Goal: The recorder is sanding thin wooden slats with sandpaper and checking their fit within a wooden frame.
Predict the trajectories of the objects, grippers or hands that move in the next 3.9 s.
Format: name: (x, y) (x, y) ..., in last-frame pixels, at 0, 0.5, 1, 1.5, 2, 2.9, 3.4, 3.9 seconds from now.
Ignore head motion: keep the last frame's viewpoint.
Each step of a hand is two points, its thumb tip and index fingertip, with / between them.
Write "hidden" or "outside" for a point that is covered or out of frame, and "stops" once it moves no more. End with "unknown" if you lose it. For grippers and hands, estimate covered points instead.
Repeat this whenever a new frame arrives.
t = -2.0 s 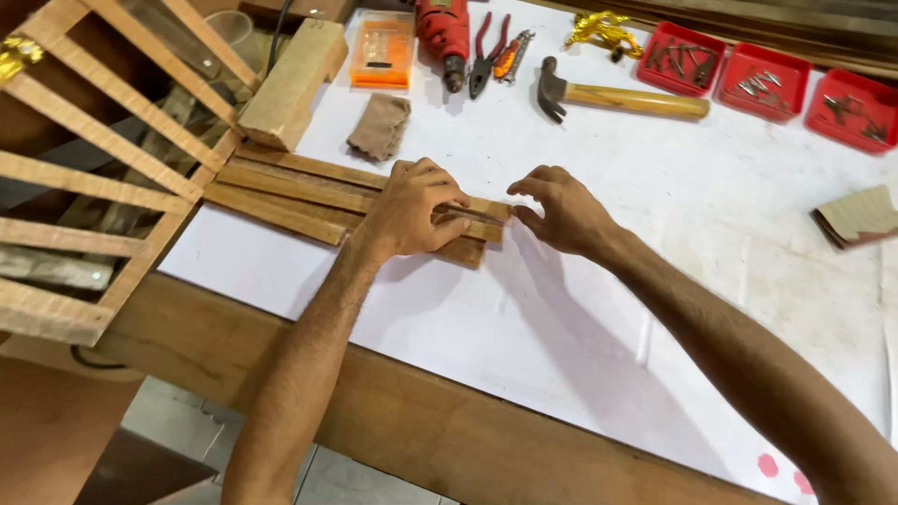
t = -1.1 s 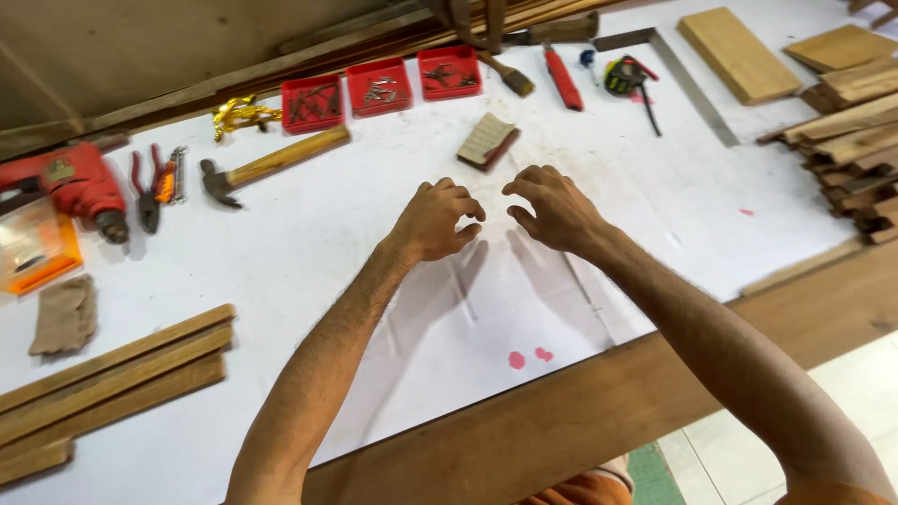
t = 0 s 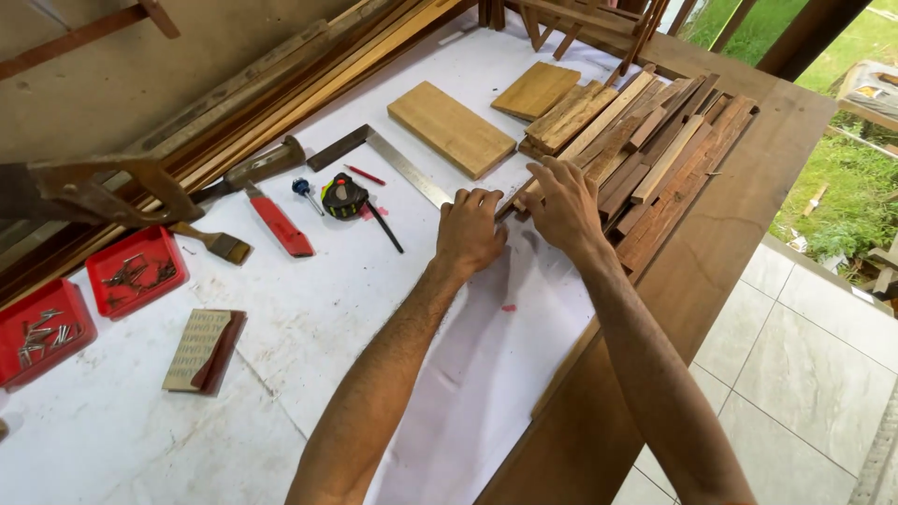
pale wooden strip: (603, 123) (622, 103) (621, 113) (630, 119) (630, 117) (631, 115) (623, 116) (631, 116)
left hand: (504, 230)/(497, 198) (539, 194)/(536, 183) (552, 194)/(555, 184) (561, 202)/(539, 186) (549, 200)/(538, 194) (559, 198)/(563, 185) (539, 169)/(534, 161) (532, 197)/(519, 200)
right hand: (522, 195)/(530, 163) (546, 189)/(551, 173) (577, 173)/(573, 161) (574, 178)/(572, 171) (582, 174)/(575, 170) (584, 170)/(582, 157) (561, 159)/(574, 128) (554, 161)/(558, 145)

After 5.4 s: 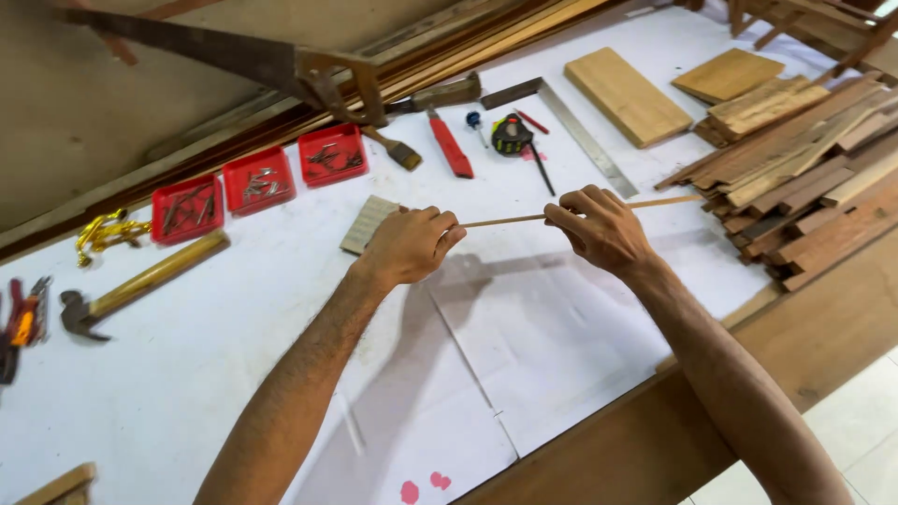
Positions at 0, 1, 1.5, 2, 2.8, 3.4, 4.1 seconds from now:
thin brown wooden slat: (554, 215) (331, 308) (316, 307) (316, 307) (366, 297) stops
folded sandpaper: (370, 224) (370, 224) (342, 206) (395, 220) (474, 257) (475, 253) (480, 246)
left hand: (463, 233)/(448, 234) (325, 305)/(316, 288) (340, 253)/(302, 222) (390, 243)/(378, 215) (438, 283)/(436, 277) stops
right hand: (552, 222)/(548, 214) (389, 256)/(365, 236) (344, 220)/(347, 206) (376, 234)/(388, 220) (465, 288)/(459, 271) (471, 281)/(460, 266) (476, 277)/(467, 265)

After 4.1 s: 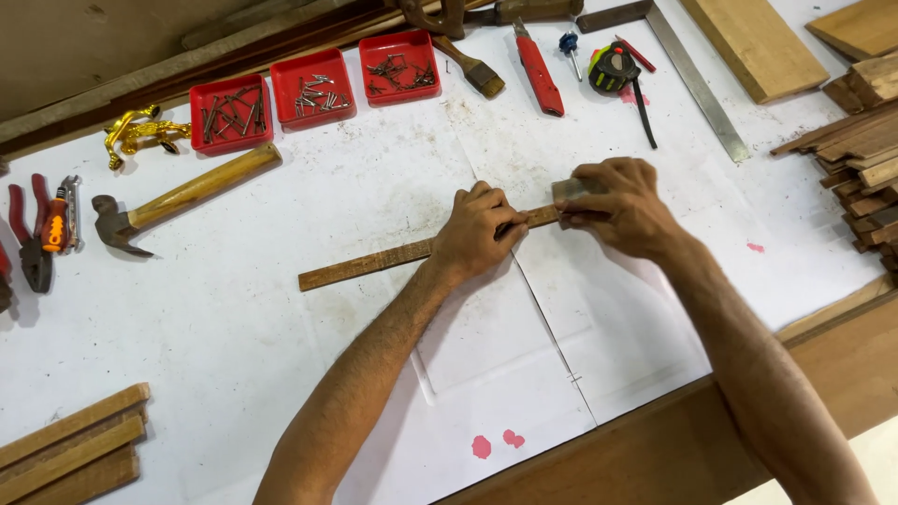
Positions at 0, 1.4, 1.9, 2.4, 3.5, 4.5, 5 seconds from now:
folded sandpaper: (575, 198) (560, 202) (574, 195) (607, 182) (533, 204) (537, 209) (497, 220)
left hand: (527, 232)/(522, 223) (527, 233)/(520, 223) (530, 225)/(524, 221) (529, 228)/(528, 221) (506, 219)/(517, 190) (500, 219)/(512, 197) (467, 219)/(472, 205)
right hand: (570, 232)/(562, 218) (556, 238)/(550, 219) (566, 231)/(561, 208) (600, 219)/(597, 198) (528, 242)/(520, 226) (543, 244)/(531, 230) (499, 254)/(492, 241)

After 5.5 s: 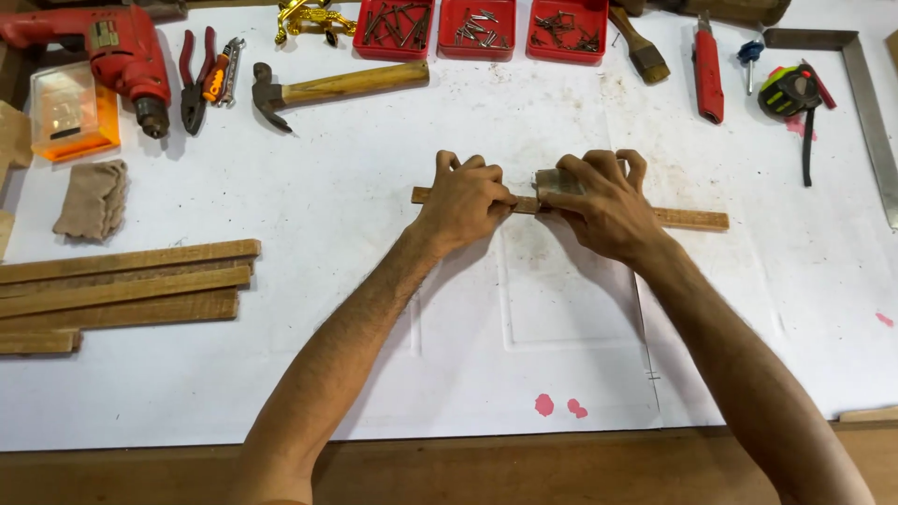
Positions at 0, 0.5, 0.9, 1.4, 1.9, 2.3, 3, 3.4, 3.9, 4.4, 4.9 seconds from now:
thin brown wooden slat: (567, 209) (565, 209) (566, 206) (561, 204) (562, 206) (564, 207) (560, 206) (543, 208) (557, 208) (548, 205) (546, 198)
folded sandpaper: (558, 188) (542, 186) (541, 187) (530, 186) (525, 189) (571, 195) (517, 187) (498, 187) (466, 183) (437, 178) (426, 175)
left hand: (512, 214)/(509, 208) (511, 211)/(509, 208) (508, 206)/(501, 208) (507, 203)/(501, 192) (504, 199)/(502, 184) (504, 206)/(503, 196) (496, 199)/(495, 193) (421, 192)/(413, 196) (412, 187)/(417, 190) (403, 190)/(401, 174) (401, 197)/(387, 164)
right hand: (553, 219)/(543, 206) (538, 216)/(528, 201) (533, 217)/(528, 206) (531, 206)/(513, 201) (524, 216)/(510, 206) (564, 225)/(555, 211) (514, 213)/(503, 203) (493, 215)/(485, 206) (468, 209)/(459, 204) (441, 209)/(431, 197) (430, 201)/(413, 191)

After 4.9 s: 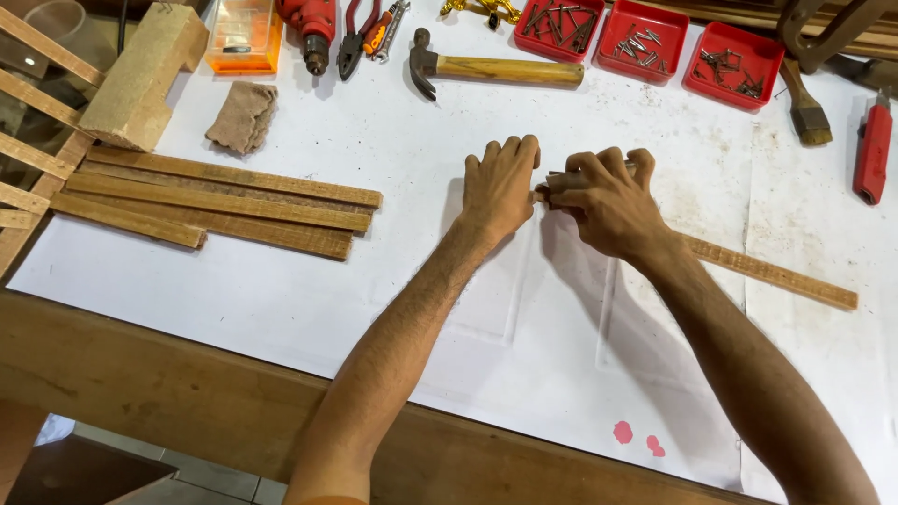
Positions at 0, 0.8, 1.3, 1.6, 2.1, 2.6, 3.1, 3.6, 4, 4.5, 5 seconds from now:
thin brown wooden slat: (688, 245) (692, 236) (701, 239) (701, 239) (696, 238) (701, 242) (695, 239) (699, 240) (701, 245) (705, 245) (727, 256)
folded sandpaper: (565, 187) (558, 175) (580, 167) (545, 158) (566, 181) (543, 195) (552, 194) (537, 197) (567, 203) (539, 179) (761, 276)
left hand: (531, 200)/(531, 165) (537, 199)/(529, 168) (570, 177)/(553, 121) (553, 167)/(537, 145) (552, 193)/(554, 189) (524, 192)/(510, 192) (548, 187)/(544, 193) (531, 188)/(519, 195) (556, 191)/(546, 195) (531, 191)/(528, 187) (792, 283)/(767, 258)
right hand: (560, 213)/(547, 198) (552, 199)/(541, 185) (588, 156)/(582, 149) (583, 168)/(580, 147) (585, 209)/(588, 200) (587, 213)/(594, 209) (585, 213)/(589, 206) (586, 213)/(591, 207) (590, 217)/(594, 209) (593, 217)/(598, 205) (794, 282)/(788, 258)

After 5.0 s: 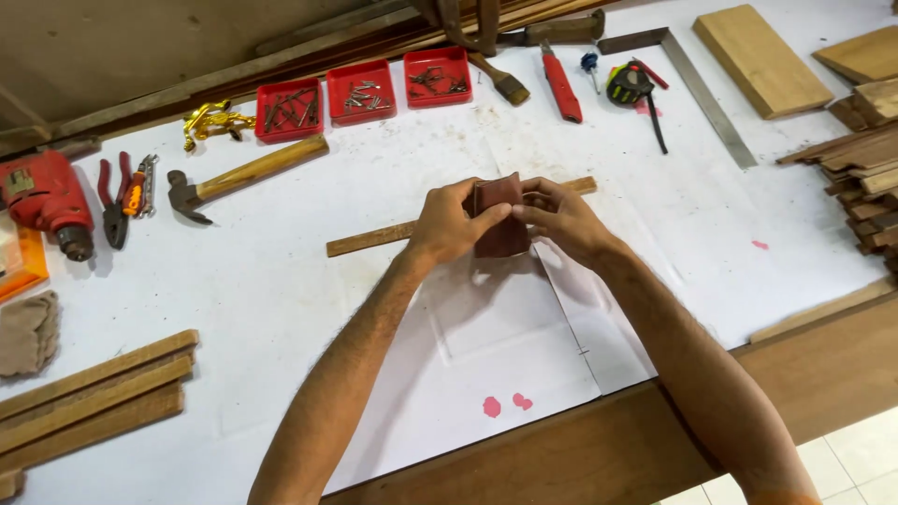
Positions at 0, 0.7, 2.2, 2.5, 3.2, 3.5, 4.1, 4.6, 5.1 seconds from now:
thin brown wooden slat: (463, 217) (470, 218) (396, 228) (287, 259) outside outside outside outside outside
folded sandpaper: (500, 216) (653, 156) (638, 167) (638, 167) hidden hidden hidden hidden hidden
left hand: (508, 212)/(491, 203) (548, 203)/(539, 187) (425, 231)/(419, 227) (321, 253)/(308, 254) (57, 436)/(32, 425) (27, 476)/(13, 471) (43, 469)/(20, 472) (37, 457)/(24, 456) (37, 459)/(41, 439)
right hand: (517, 209)/(510, 194) (665, 148)/(683, 135) (529, 213)/(524, 199) (426, 218)/(419, 207) (170, 379)/(166, 359) (157, 424)/(149, 401) (149, 453)/(151, 426) (123, 449)/(137, 420) (159, 429)/(160, 406)

